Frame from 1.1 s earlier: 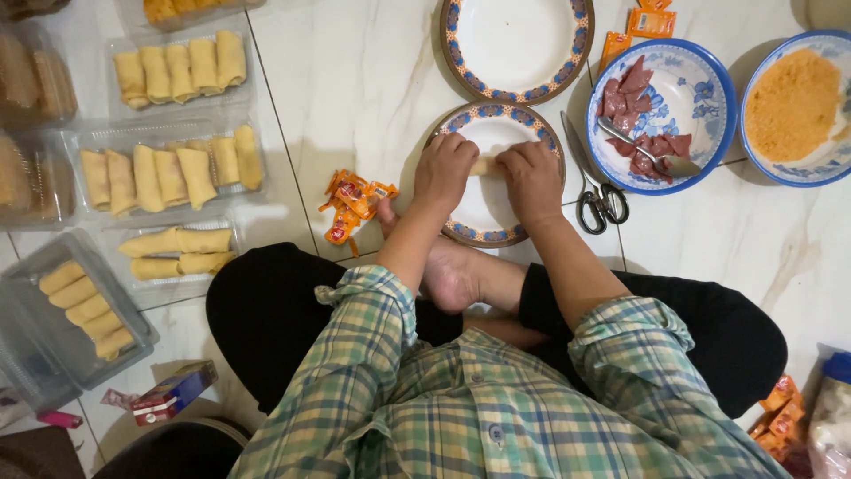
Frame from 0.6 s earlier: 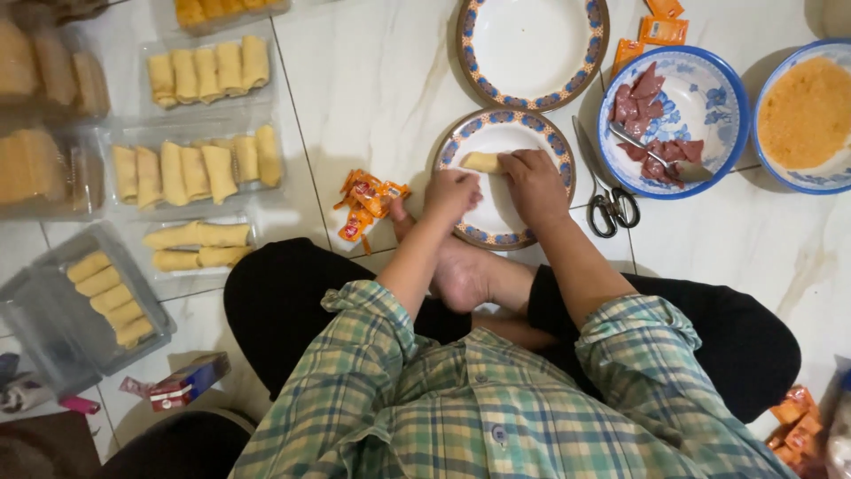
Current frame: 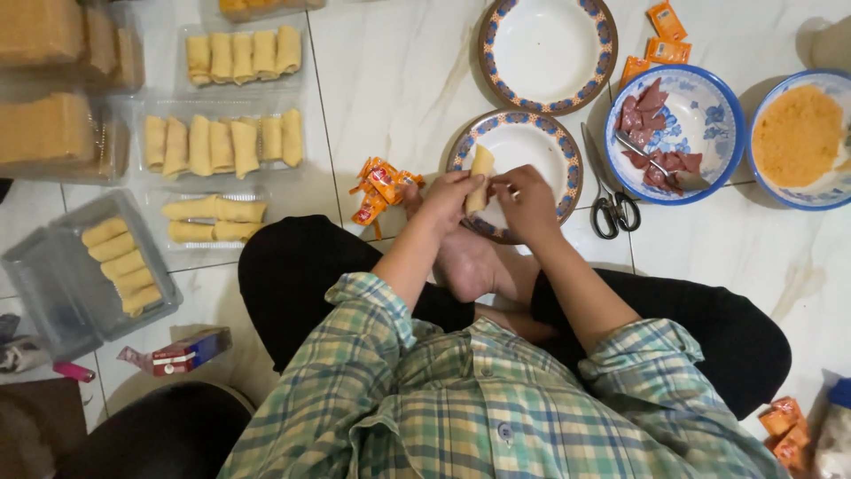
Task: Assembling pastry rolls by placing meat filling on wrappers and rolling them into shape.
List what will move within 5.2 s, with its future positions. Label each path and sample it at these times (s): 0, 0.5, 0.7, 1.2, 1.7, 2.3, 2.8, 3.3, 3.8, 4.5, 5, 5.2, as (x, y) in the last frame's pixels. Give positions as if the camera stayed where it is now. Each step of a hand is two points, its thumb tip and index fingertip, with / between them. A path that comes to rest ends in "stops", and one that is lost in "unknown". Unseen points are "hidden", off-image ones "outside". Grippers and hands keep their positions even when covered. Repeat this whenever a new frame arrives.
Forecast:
pale yellow pastry roll: (479, 180) (489, 216) (488, 217) (487, 216) (490, 226) (488, 224) (486, 216) (482, 182) (479, 175) (255, 141) (215, 148) (224, 140)
left hand: (489, 173)/(483, 171) (495, 218)/(501, 204) (493, 218)/(500, 204) (493, 214)/(499, 202) (498, 223)/(507, 215) (501, 217)/(507, 216) (499, 208)/(500, 203) (487, 182)/(483, 167) (489, 178)/(478, 157) (256, 139)/(257, 131) (213, 151)/(201, 139) (246, 154)/(239, 139)
right hand: (500, 187)/(494, 179) (512, 191)/(510, 183) (514, 192)/(508, 164) (513, 196)/(511, 191) (510, 214)/(510, 205) (503, 206)/(508, 192) (507, 191)/(508, 192) (518, 179)/(513, 175) (481, 207)/(500, 192) (468, 220)/(477, 201) stops

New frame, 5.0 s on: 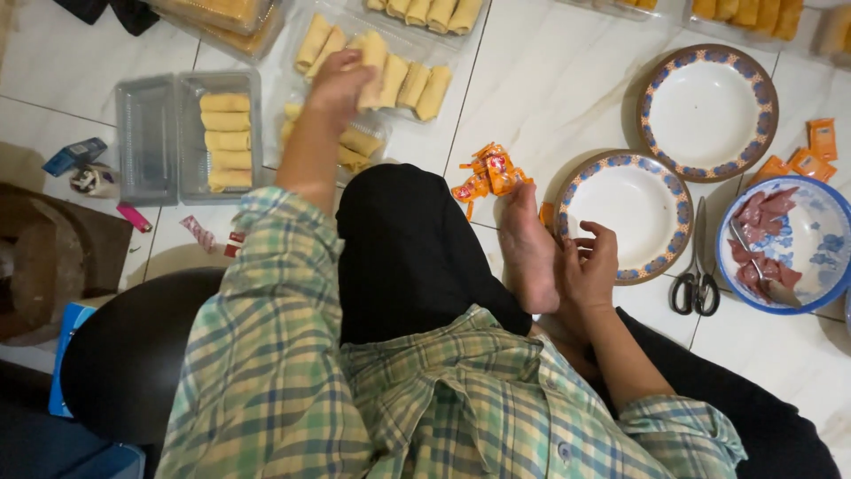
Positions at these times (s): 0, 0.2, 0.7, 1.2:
pale yellow pastry roll: (371, 71) (379, 67) (389, 72) hidden
left hand: (371, 72)/(361, 56) (393, 88)/(391, 72) (395, 100)/(394, 75) (493, 107)/(482, 87)
right hand: (570, 240)/(585, 225) (571, 239)/(585, 226) (569, 240)/(584, 225) (658, 266)/(679, 270)

